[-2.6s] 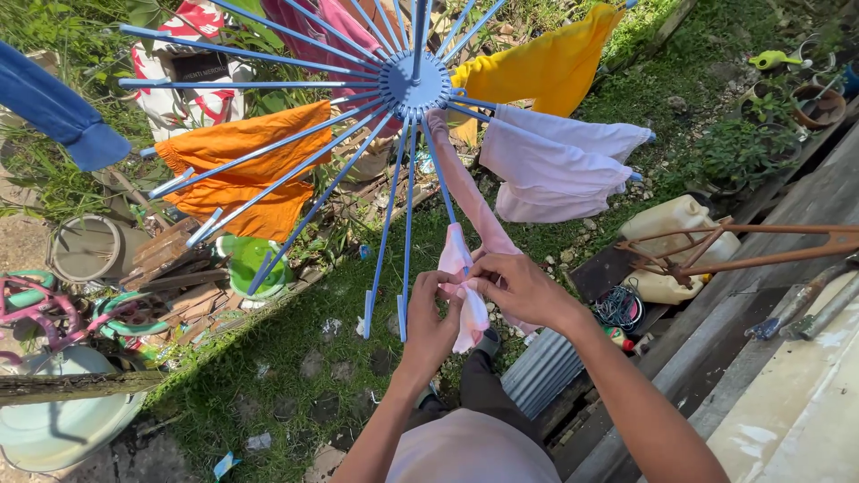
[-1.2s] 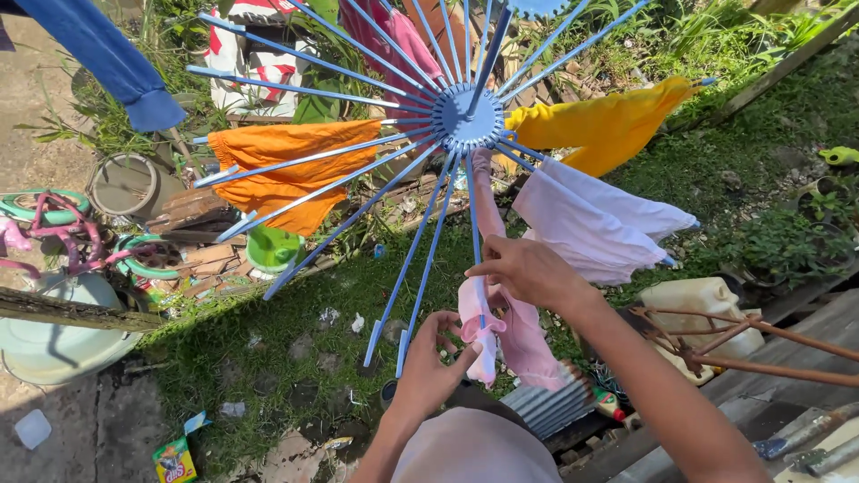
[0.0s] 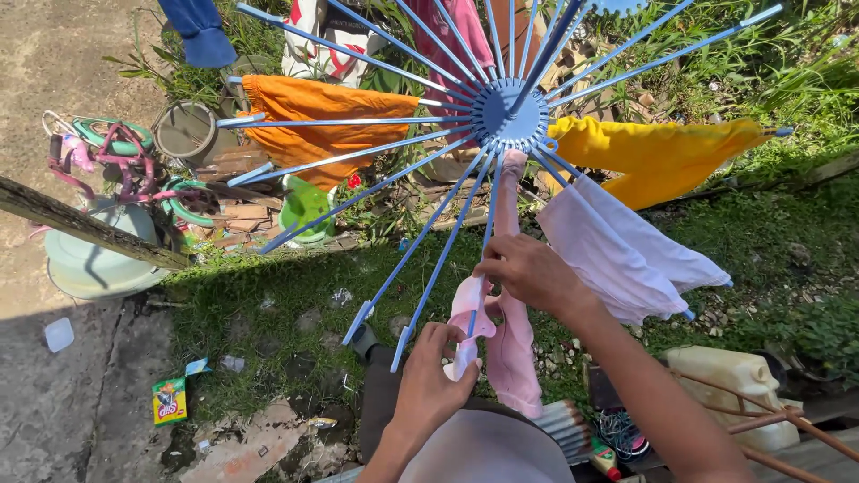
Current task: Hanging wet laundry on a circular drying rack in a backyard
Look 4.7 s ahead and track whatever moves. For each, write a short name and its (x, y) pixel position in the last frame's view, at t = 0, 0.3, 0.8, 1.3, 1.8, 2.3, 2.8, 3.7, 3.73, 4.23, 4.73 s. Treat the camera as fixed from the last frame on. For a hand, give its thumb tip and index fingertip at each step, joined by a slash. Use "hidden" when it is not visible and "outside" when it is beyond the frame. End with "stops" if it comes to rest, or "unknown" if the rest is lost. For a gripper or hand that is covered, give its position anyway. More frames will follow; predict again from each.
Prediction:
small light pink garment: (468, 319) (468, 311) (477, 298) (483, 283) (483, 270) (486, 263) (488, 287) (487, 297) (488, 296) (488, 302) (493, 310)
left hand: (472, 365)/(463, 347) (469, 360)/(463, 342) (469, 358)/(466, 346) (476, 342)/(476, 329) (486, 322)/(481, 316) (491, 313)/(483, 299) (492, 389)/(483, 319) (481, 388)/(470, 371) (481, 387)/(471, 371) (488, 393)/(468, 373) (492, 378)/(480, 355)
right hand: (495, 268)/(481, 272) (495, 259)/(480, 262) (504, 237)/(491, 241) (501, 231)/(489, 230) (503, 218)/(492, 218) (502, 205)/(492, 206) (509, 218)/(491, 214) (507, 229)/(494, 223) (507, 230)/(494, 224) (514, 227)/(496, 224) (532, 229)/(529, 227)

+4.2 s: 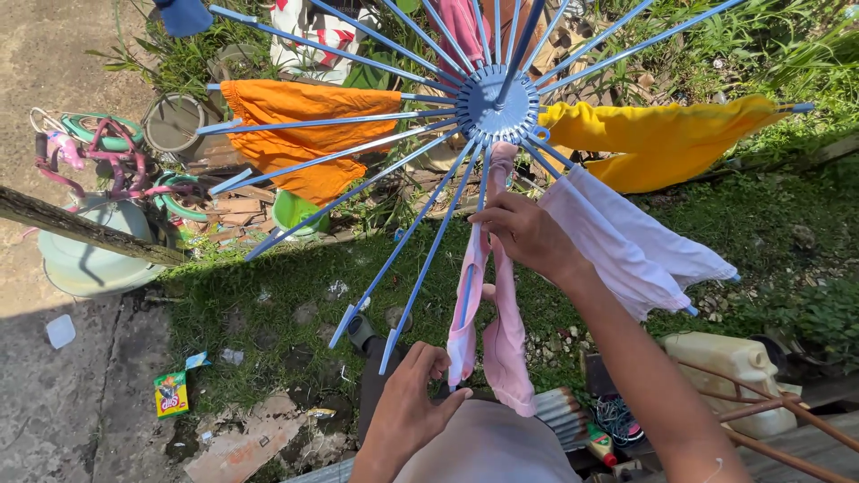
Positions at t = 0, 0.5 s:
left hand: (465, 393)/(445, 372) (463, 380)/(452, 357)
right hand: (493, 222)/(473, 219) (507, 225)/(503, 223)

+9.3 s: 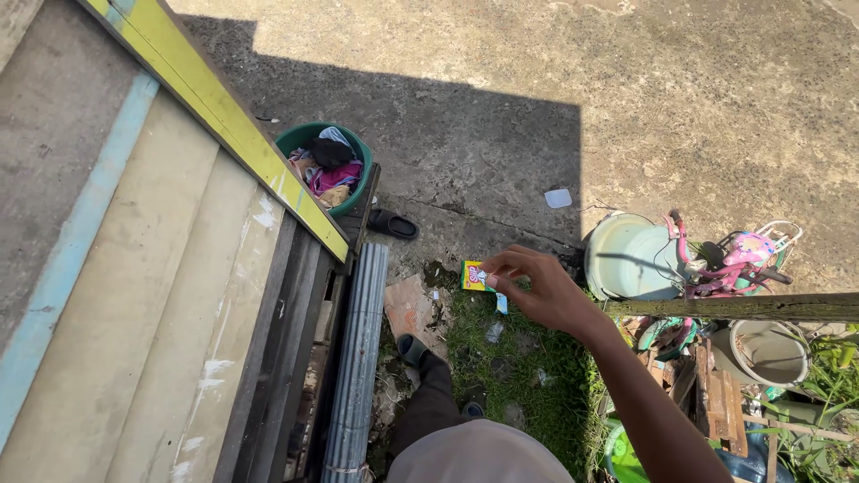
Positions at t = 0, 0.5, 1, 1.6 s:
right hand: (489, 275)/(481, 270) (445, 219)/(445, 217) (400, 188)/(397, 189) (393, 173)/(389, 168)

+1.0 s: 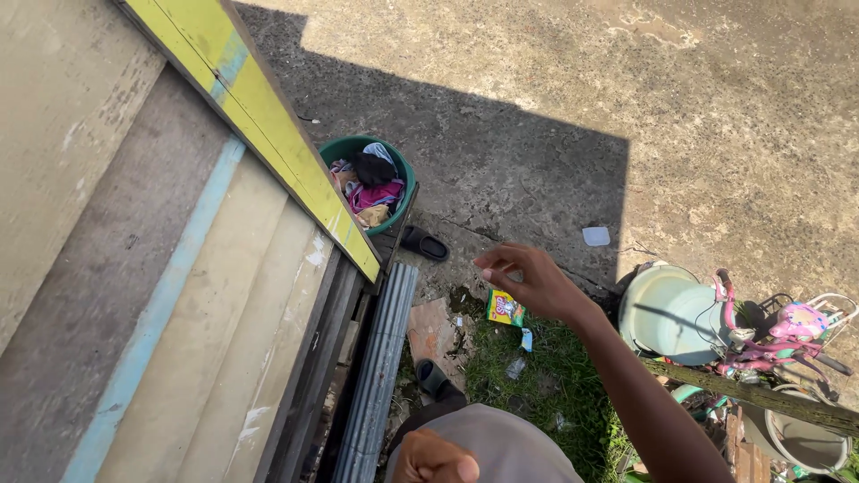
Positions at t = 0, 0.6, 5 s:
left hand: (480, 459)/outside (370, 392)/(398, 428) unknown
right hand: (483, 272)/(476, 267) (471, 245)/(464, 235) (394, 169)/(394, 174)

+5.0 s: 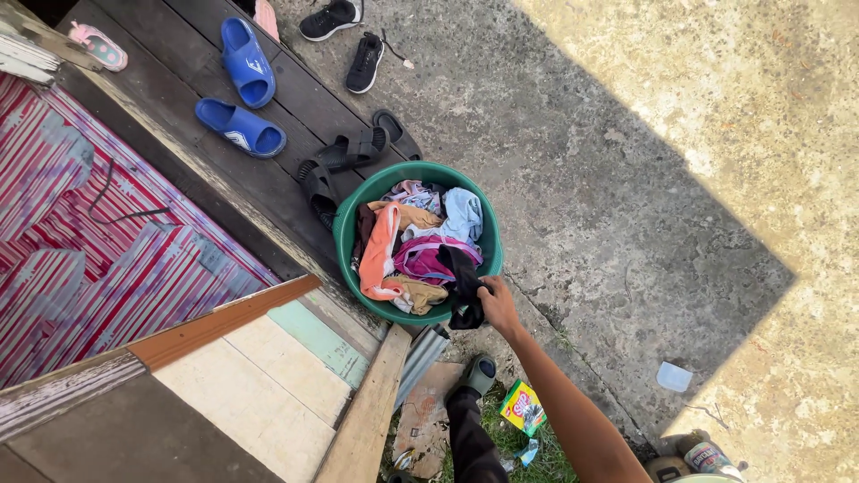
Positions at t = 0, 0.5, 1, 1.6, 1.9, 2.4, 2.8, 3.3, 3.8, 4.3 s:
small black garment: (463, 286) (476, 309) (472, 371) outside outside outside outside outside outside outside
right hand: (481, 288)/(477, 286) (501, 306)/(498, 292) (518, 363)/(509, 331) outside outside outside outside outside outside outside

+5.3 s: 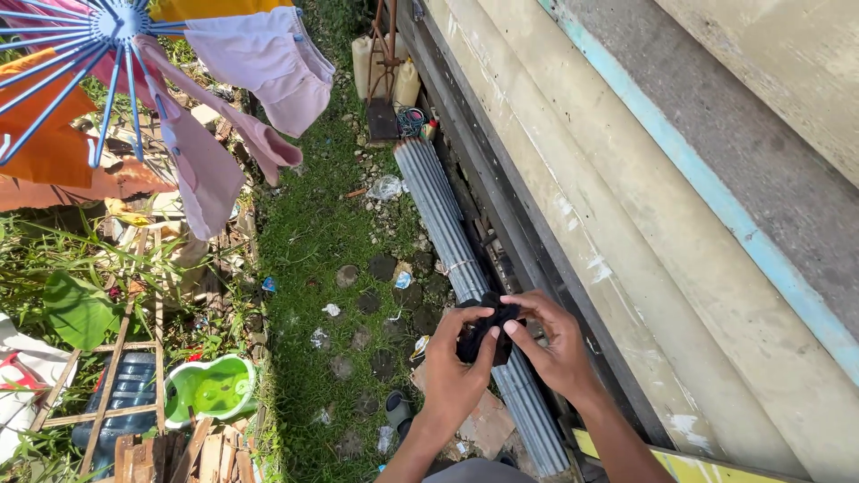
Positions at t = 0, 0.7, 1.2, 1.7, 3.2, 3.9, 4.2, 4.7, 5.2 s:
small black garment: (485, 330) (410, 295) (386, 283) (360, 245) (343, 209) (369, 129) (378, 95) (387, 96) (390, 75)
left hand: (495, 330)/(494, 313) (421, 294)/(409, 286) (372, 269)/(356, 274) (328, 246)/(317, 244) (306, 196)/(308, 188) (342, 118)/(341, 106) (356, 92)/(353, 81) (357, 97)/(345, 85) (389, 112)/(390, 110)
right hand: (510, 324)/(502, 300) (443, 284)/(441, 279) (426, 256)/(425, 253) (407, 230)/(410, 226) (386, 191)/(385, 187) (403, 115)/(402, 112) (405, 90)/(402, 74) (407, 75)/(401, 61) (402, 37)/(392, 14)

